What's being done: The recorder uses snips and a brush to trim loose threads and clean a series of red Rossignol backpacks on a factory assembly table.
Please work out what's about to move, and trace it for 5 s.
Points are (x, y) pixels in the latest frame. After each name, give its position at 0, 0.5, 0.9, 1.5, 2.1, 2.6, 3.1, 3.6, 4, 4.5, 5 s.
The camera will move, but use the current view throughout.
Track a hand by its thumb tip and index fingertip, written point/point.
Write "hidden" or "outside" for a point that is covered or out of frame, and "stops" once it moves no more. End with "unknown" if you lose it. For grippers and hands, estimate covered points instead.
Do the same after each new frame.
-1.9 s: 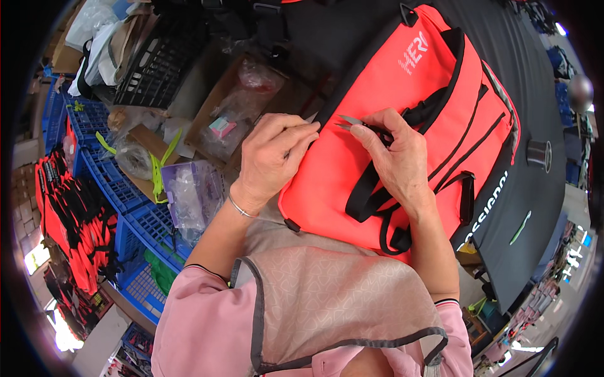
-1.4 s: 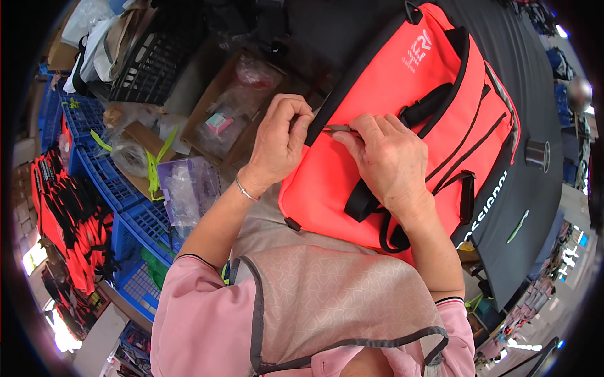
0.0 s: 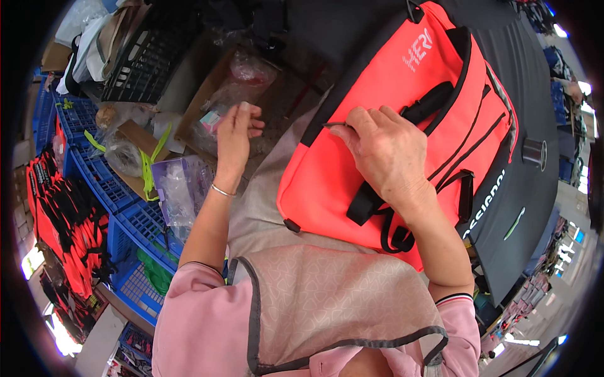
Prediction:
red Rossignol backpack: (401, 134) (399, 132) (420, 133) (426, 145) (440, 161) (452, 165) (448, 158) (449, 158) (442, 155) (448, 158) (451, 158)
thread snips with orange cord: (340, 124) (367, 112) (405, 58) (464, 90) (480, 106) (499, 116) (491, 99) (455, 115) (492, 139) (476, 104) (478, 100)
left hand: (244, 102)/(256, 109) (334, 156)/(332, 145) (327, 163)/(328, 141) (362, 175)/(354, 115) (369, 173)/(374, 138) (365, 176)/(378, 130) (454, 121)/(440, 43) (443, 115)/(437, 44) (438, 107)/(436, 42) (450, 114)/(439, 46) (449, 116)/(441, 49)
right hand: (339, 131)/(360, 126) (355, 119)/(371, 116) (372, 59)/(406, 78) (435, 76)/(440, 93) (461, 86)/(465, 116) (490, 98)/(480, 116) (478, 86)/(469, 110) (460, 101)/(478, 89) (474, 114)/(480, 116) (471, 111)/(491, 109) (477, 108)/(493, 107)

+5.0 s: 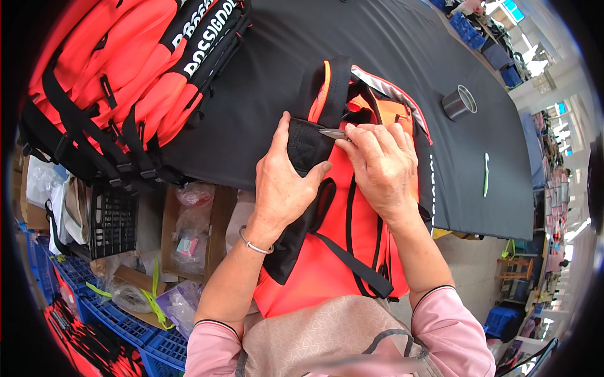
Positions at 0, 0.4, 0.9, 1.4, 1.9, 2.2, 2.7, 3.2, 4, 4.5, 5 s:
thread snips with orange cord: (338, 135) (342, 137) (336, 133) (353, 132) (343, 133) (358, 126) (362, 137) (355, 134) (334, 149) (327, 138) (308, 161)
left hand: (326, 165)/(288, 115) (325, 165)/(285, 116) (324, 166)/(285, 116) (326, 166)/(291, 117) (328, 167)/(291, 118) (329, 166)/(293, 118) (320, 172)/(302, 127) (315, 175)/(302, 128) (304, 213)/(288, 180) (295, 269)/(276, 228) (288, 192)/(278, 174)
right hand: (344, 141)/(353, 130) (347, 148)/(357, 134) (355, 141)/(351, 124) (358, 138)/(357, 127) (349, 140)/(355, 128) (338, 135)/(353, 119) (347, 125)/(366, 113) (342, 140)/(360, 126) (317, 149)/(333, 103) (312, 140)/(324, 97) (305, 170)/(316, 141)

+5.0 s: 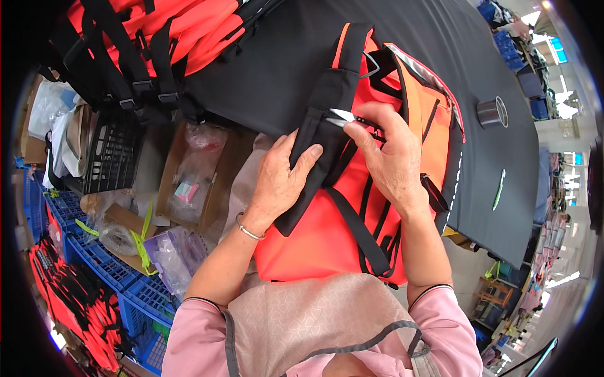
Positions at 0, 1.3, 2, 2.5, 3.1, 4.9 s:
red Rossignol backpack: (363, 170) (353, 170) (349, 181) (351, 182) (354, 183) (356, 184)
thread snips with orange cord: (351, 120) (295, 136) (326, 150) (334, 144) (292, 207) hidden
left hand: (320, 148)/(310, 129) (292, 244)/(280, 196) (304, 227)/(284, 204) (297, 241)/(284, 207) (304, 233)/(289, 214) (306, 232)/(290, 217)
right hand: (345, 128)/(363, 102) (290, 144)/(292, 110) (319, 160)/(306, 135) (326, 155)/(314, 139) (305, 208)/(303, 195) (298, 218)/(295, 209)

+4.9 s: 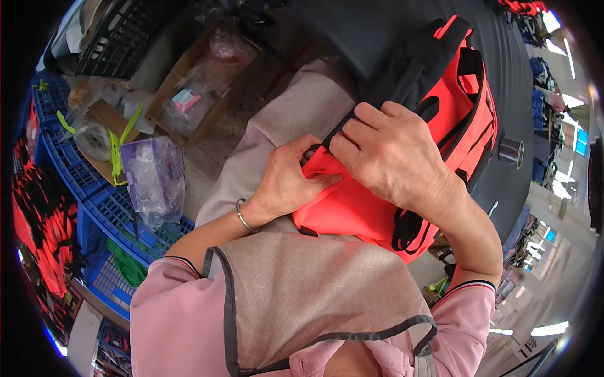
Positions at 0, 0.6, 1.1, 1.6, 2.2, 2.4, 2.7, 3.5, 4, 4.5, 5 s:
red Rossignol backpack: (406, 151) (406, 150) (407, 150) (407, 151) (407, 153) (407, 152) (406, 153) (407, 152) (412, 147) (414, 129) (415, 124)
thread snips with orange cord: hidden (358, 163) (349, 148) (344, 143) (338, 138) (335, 142) hidden hidden (341, 132) (425, 100) (395, 83)
left hand: (335, 178)/(322, 156) (337, 176)/(324, 150) (336, 177)/(322, 154) (338, 176)/(323, 155) (340, 176)/(325, 151) (339, 175)/(325, 151) (340, 175)/(327, 150) (339, 172)/(325, 150) (336, 173)/(323, 149) (368, 69)/(357, 50) (372, 40)/(366, 52)
right hand: (351, 161)/(353, 149) (359, 168)/(338, 139) (359, 163)/(364, 138) (351, 160)/(351, 149) (356, 141)/(357, 133) (354, 145)/(355, 135) (353, 154)/(354, 143) (345, 150)/(348, 140) (355, 136)/(361, 126) (412, 84)/(421, 85) (384, 72)/(396, 80)

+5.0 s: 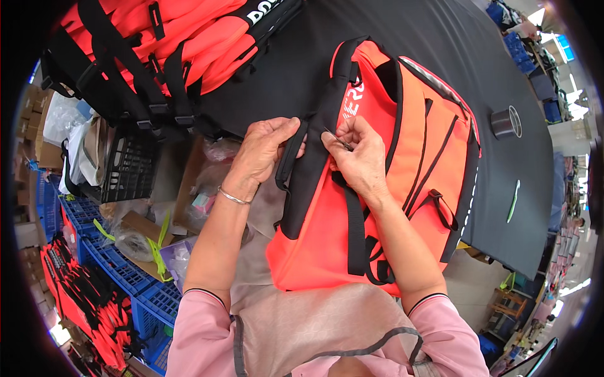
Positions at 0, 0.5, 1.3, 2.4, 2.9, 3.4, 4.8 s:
red Rossignol backpack: (373, 170) (372, 170) (369, 178) (348, 173) (421, 124) (509, 85) (348, 114)
thread snips with orange cord: (340, 142) (340, 138) (283, 151) (456, 160) (564, 219) hidden (523, 185)
left hand: (297, 119)/(302, 129) (274, 129)/(286, 136) (304, 200)/(305, 187) (292, 123)/(270, 95) (233, 39)/(235, 21) unknown
right hand: (325, 138)/(340, 138) (324, 137)/(339, 136) (303, 145)/(290, 128) (442, 150)/(455, 157) (559, 190)/(554, 182) unknown

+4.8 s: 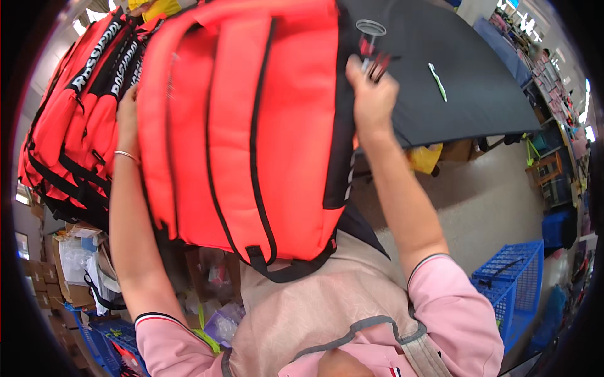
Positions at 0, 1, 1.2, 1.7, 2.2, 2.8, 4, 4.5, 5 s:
red Rossignol backpack: (247, 137) (263, 169) (270, 165) stops
thread snips with orange cord: (372, 64) (394, 93) stops
green and white toothbrush: (438, 82) (440, 77) (454, 91) (313, 84) (315, 89) (339, 92) (306, 87) (280, 84) (275, 81)
left hand: (165, 75)/(169, 72) (289, 142)/(289, 111) (300, 140)/(301, 110) (304, 141)/(301, 114) (305, 141)/(302, 114) (301, 142)/(297, 116) (262, 89)/(267, 69) (248, 129)/(249, 112) (251, 128)/(250, 111)
right hand: (369, 71)/(369, 87) (433, 88)/(441, 86) (458, 102)/(460, 101) (338, 93)/(333, 90) (347, 101)/(332, 96) (372, 103)/(356, 98) (331, 105)/(319, 97) (310, 92)/(299, 89) (305, 86)/(297, 83)

